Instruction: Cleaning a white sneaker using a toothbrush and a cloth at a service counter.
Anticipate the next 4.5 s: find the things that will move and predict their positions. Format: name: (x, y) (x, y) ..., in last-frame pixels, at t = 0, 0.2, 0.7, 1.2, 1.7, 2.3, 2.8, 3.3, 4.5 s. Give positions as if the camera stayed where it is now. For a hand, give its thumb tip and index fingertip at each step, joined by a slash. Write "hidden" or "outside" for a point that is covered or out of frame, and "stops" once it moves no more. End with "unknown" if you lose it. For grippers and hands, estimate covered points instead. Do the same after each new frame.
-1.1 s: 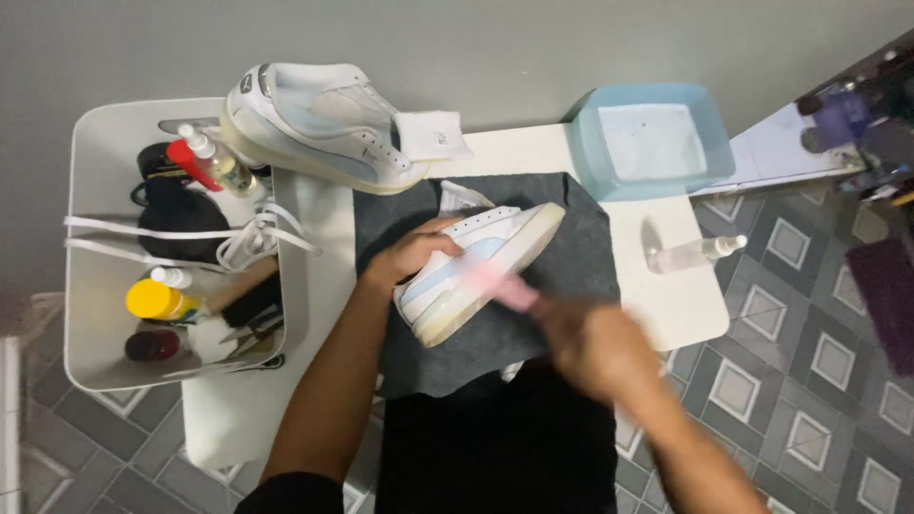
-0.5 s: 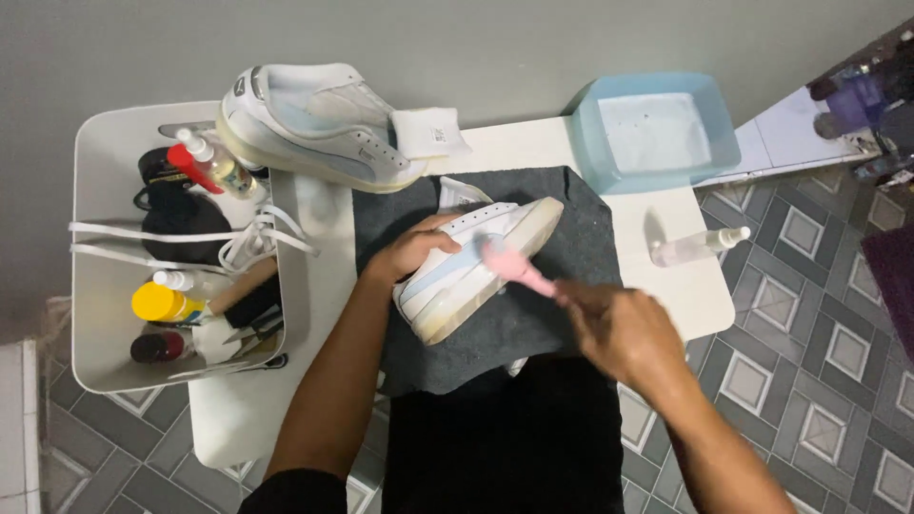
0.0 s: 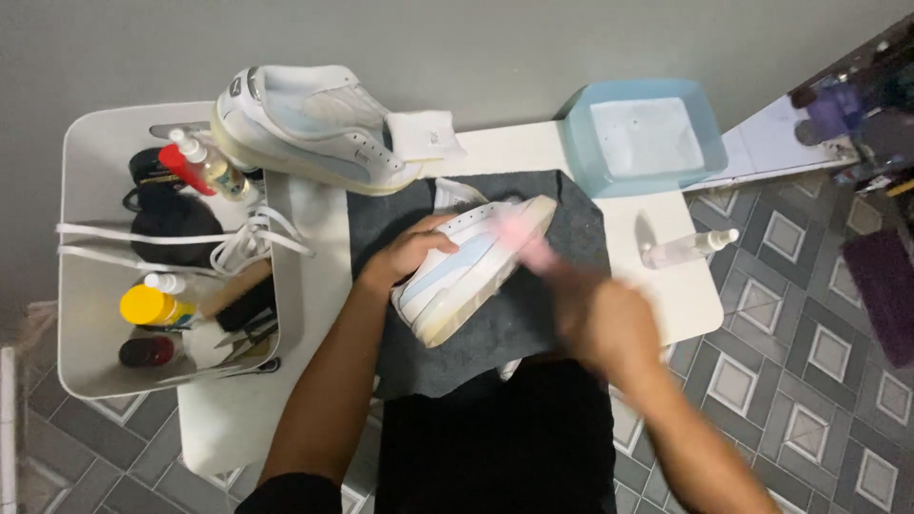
white sneaker with light blue stripe: (470, 267) (467, 268) (470, 265) (473, 265) (471, 254) (471, 256) (459, 238) (456, 265) (460, 252)
pink brush: (543, 260) (568, 233) (482, 318) (581, 201) (583, 210) stops
dark gray cloth: (500, 308) (500, 308) (500, 308) (500, 308) (500, 308) (508, 302) (456, 286) (480, 274) (476, 247)
left hand: (453, 249)/(473, 224) (462, 251)/(478, 224) (464, 251)/(475, 220) (455, 250)/(474, 236) (468, 240)/(481, 229) (458, 229)/(478, 214) (445, 229)/(460, 233) (465, 232)/(477, 229) (455, 228)/(466, 223)
right hand: (564, 306)/(565, 303) (571, 294)/(576, 289) (503, 344)/(503, 348) (594, 235)/(586, 211) (599, 333)/(632, 324) (540, 367)/(584, 401) (474, 285)/(483, 295) (507, 230)/(507, 181) (462, 292)/(445, 264)

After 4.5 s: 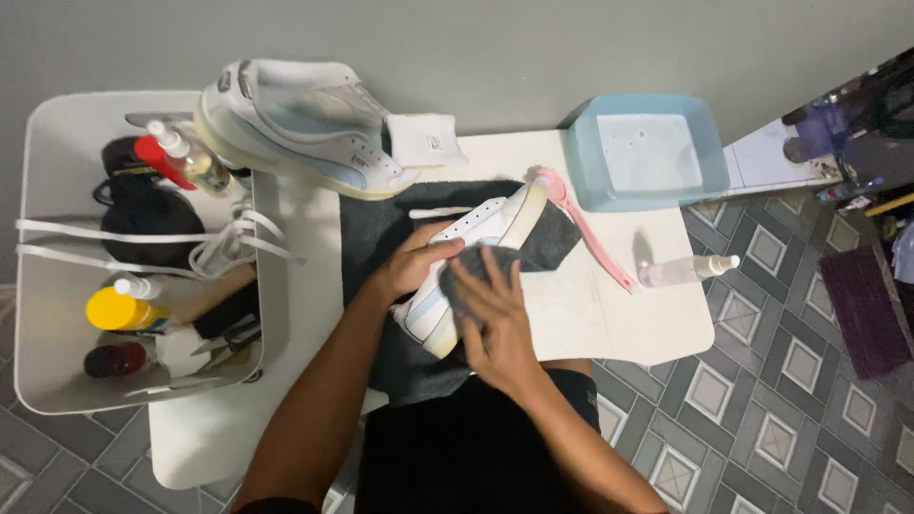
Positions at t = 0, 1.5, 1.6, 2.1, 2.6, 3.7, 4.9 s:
white sneaker with light blue stripe: (457, 266) (454, 257) (454, 255) (451, 256) (454, 288) stops
dark gray cloth: (478, 271) (509, 331) (500, 326) (530, 328) (496, 325) stops
left hand: (453, 241)/(465, 235) (435, 216)/(443, 228) (438, 214)/(437, 232) (446, 228)/(435, 222) (443, 245)/(458, 258) (444, 265)/(465, 260) (441, 273)/(464, 258)
right hand: (460, 313)/(442, 281) (610, 424)/(616, 394) (612, 440)/(610, 409) (568, 325)/(563, 292) (537, 288)/(540, 252) (535, 286)/(535, 256) (536, 284)/(533, 260)

